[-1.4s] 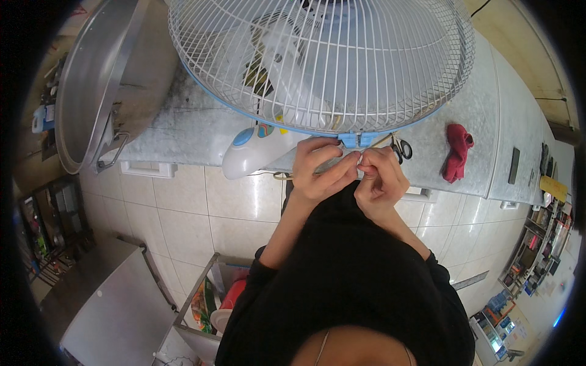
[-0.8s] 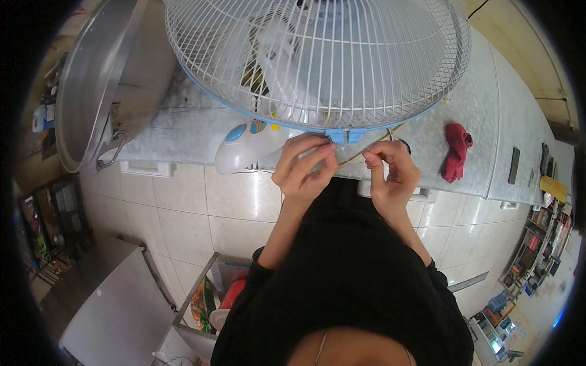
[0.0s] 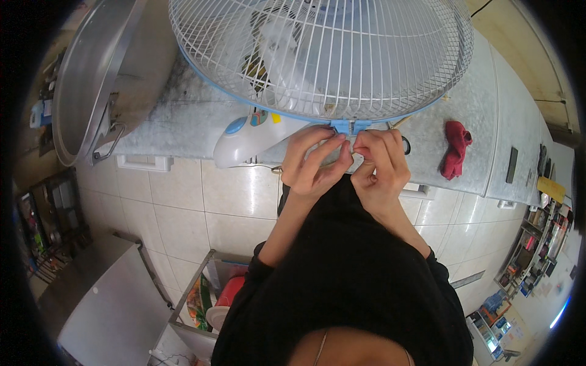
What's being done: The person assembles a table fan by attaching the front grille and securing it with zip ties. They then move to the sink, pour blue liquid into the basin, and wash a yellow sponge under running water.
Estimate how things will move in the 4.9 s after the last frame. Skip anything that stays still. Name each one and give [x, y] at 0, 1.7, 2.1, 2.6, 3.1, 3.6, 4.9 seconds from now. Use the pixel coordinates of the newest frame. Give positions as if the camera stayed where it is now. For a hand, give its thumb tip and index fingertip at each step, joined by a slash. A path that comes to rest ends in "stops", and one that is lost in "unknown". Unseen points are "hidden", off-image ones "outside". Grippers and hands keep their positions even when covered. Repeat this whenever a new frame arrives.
white and blue table fan: [316, 46] [316, 46] [316, 46] [316, 46] [316, 46] [316, 46] [326, 27]
left hand: [340, 141]/[337, 134] [364, 153]/[364, 138] [331, 152]/[315, 136] [328, 140]/[323, 131] [336, 146]/[324, 139] [296, 142]/[289, 133] [218, 74]/[220, 63]
right hand: [364, 155]/[359, 140] [375, 144]/[363, 138] [354, 160]/[358, 149] [349, 141]/[348, 139] [365, 137]/[367, 128] [378, 133]/[367, 119] [459, 48]/[450, 43]

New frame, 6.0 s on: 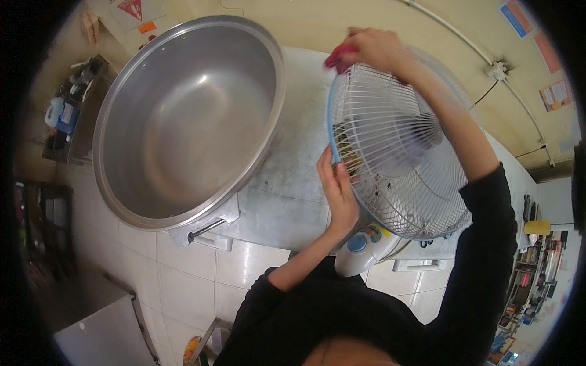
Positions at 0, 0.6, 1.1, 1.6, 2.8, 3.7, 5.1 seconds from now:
red cloth: [341, 58] [394, 144] [486, 205] [360, 265] [248, 232] hidden hidden
yellow-green sponge cloth: [346, 151] [346, 151] [346, 151] [346, 151] [366, 156] [85, 162] [44, 168]
left hand: [340, 166]/[329, 147] [339, 166]/[332, 148] [320, 161]/[307, 148] [367, 278]/[365, 257] [196, 243]/[193, 227] [77, 222]/[82, 217] [43, 170]/[45, 169]
right hand: [348, 66]/[349, 56] [409, 163]/[400, 138] [502, 204]/[495, 190] [389, 295]/[404, 262] [353, 163]/[360, 166] [82, 172]/[86, 164] [69, 119]/[73, 115]

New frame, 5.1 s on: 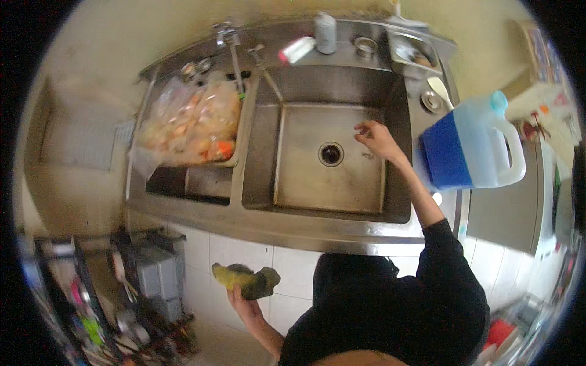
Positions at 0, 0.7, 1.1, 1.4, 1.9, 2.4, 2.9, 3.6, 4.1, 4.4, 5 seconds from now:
yellow-green sponge cloth: [245, 280] [238, 178] [244, 170] [249, 171] [256, 172] [263, 174] [271, 173] [290, 170] [318, 134] stops
round metal drain stopper: [431, 101] [349, 133] [334, 157] stops
long faucet spout with green tip: [236, 69] [236, 69] [236, 69] [236, 69] [236, 69] [254, 63] stops
left hand: [235, 283]/[228, 273] [230, 183]/[231, 176] [242, 177]/[242, 173] [248, 177]/[249, 175] [256, 176]/[258, 174] [262, 176]/[264, 175] [271, 174]/[272, 173] [292, 168]/[293, 166] [293, 114]/[297, 113] [291, 103]/[296, 100] [301, 116]/[302, 118]
right hand: [359, 136]/[363, 126] [353, 140]/[359, 134] [333, 167]/[336, 157] [334, 167]/[336, 157] [251, 83]/[254, 77] [256, 73]/[263, 73] [250, 49]/[256, 47] [239, 38]/[242, 36] [294, 102]/[294, 102] [293, 100]/[294, 105] [506, 167]/[523, 182]

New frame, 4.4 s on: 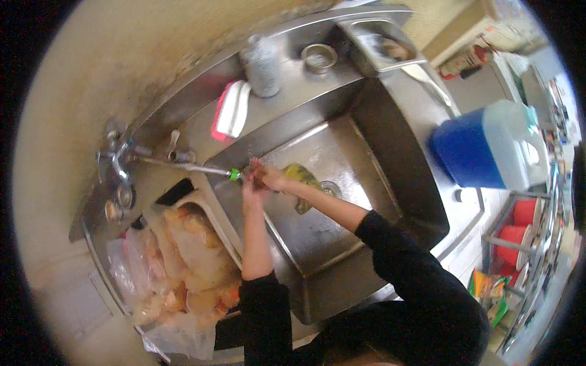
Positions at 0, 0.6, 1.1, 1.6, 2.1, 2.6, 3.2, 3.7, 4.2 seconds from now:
large jug of blue liquid: [488, 148] [488, 143] [481, 157] [399, 219] [379, 235] [384, 236] [387, 222] [411, 201] [468, 121]
left hand: [250, 170]/[252, 163] [275, 183]/[273, 180] [385, 159]/[379, 150] [387, 218]/[405, 215] unknown
right hand: [255, 171]/[257, 174] [525, 156]/[536, 158] [516, 165]/[523, 154] [397, 224]/[387, 205] [330, 203]/[315, 192] [326, 203]/[313, 186] [326, 201]/[315, 181] [450, 179]/[460, 143] [525, 121]/[540, 121]

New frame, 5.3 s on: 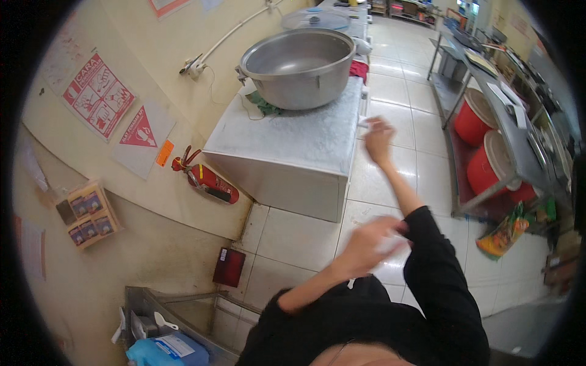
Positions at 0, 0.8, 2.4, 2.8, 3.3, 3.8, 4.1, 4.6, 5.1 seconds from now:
red cloth: [359, 70] [356, 66] [274, 213] [386, 183] [320, 159] [322, 178] stops
yellow-green sponge cloth: outside outside outside outside outside outside outside [214, 365] outside
left hand: [388, 243]/[386, 229] [389, 108]/[393, 114] [243, 290]/[242, 278] [390, 230]/[390, 226] [245, 242]/[229, 244] outside unknown
right hand: [367, 138]/[368, 123] [357, 74]/[357, 72] [312, 128]/[300, 126] [389, 135]/[381, 135] [289, 186]/[281, 181] unknown

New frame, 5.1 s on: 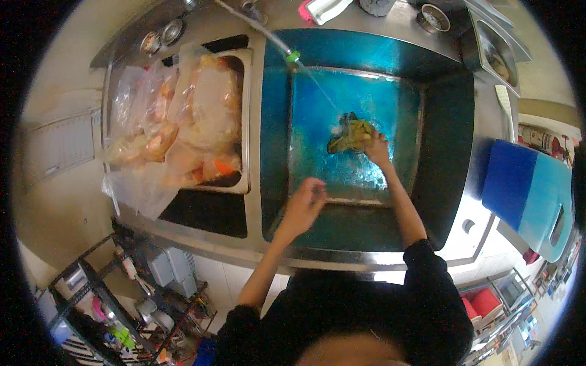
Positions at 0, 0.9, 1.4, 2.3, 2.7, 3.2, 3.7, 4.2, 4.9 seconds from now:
yellow-green sponge cloth: [352, 135] [328, 116] [349, 122] [345, 103] [336, 115] [339, 124] [344, 124] [349, 120] [343, 124]
left hand: [325, 195]/[323, 183] [326, 119]/[316, 108] [332, 118]/[327, 120] [324, 107]/[323, 94] [328, 133]/[323, 116] [338, 132]/[334, 114] [338, 123]/[334, 124] [339, 125]/[338, 107] [333, 120]/[326, 109]
right hand: [360, 140]/[367, 126] [329, 122]/[330, 108] [355, 125]/[357, 114] [364, 102]/[364, 93] [354, 137]/[354, 122] [340, 129]/[342, 109] [351, 128]/[354, 126] [341, 128]/[342, 108] [349, 125]/[358, 109]

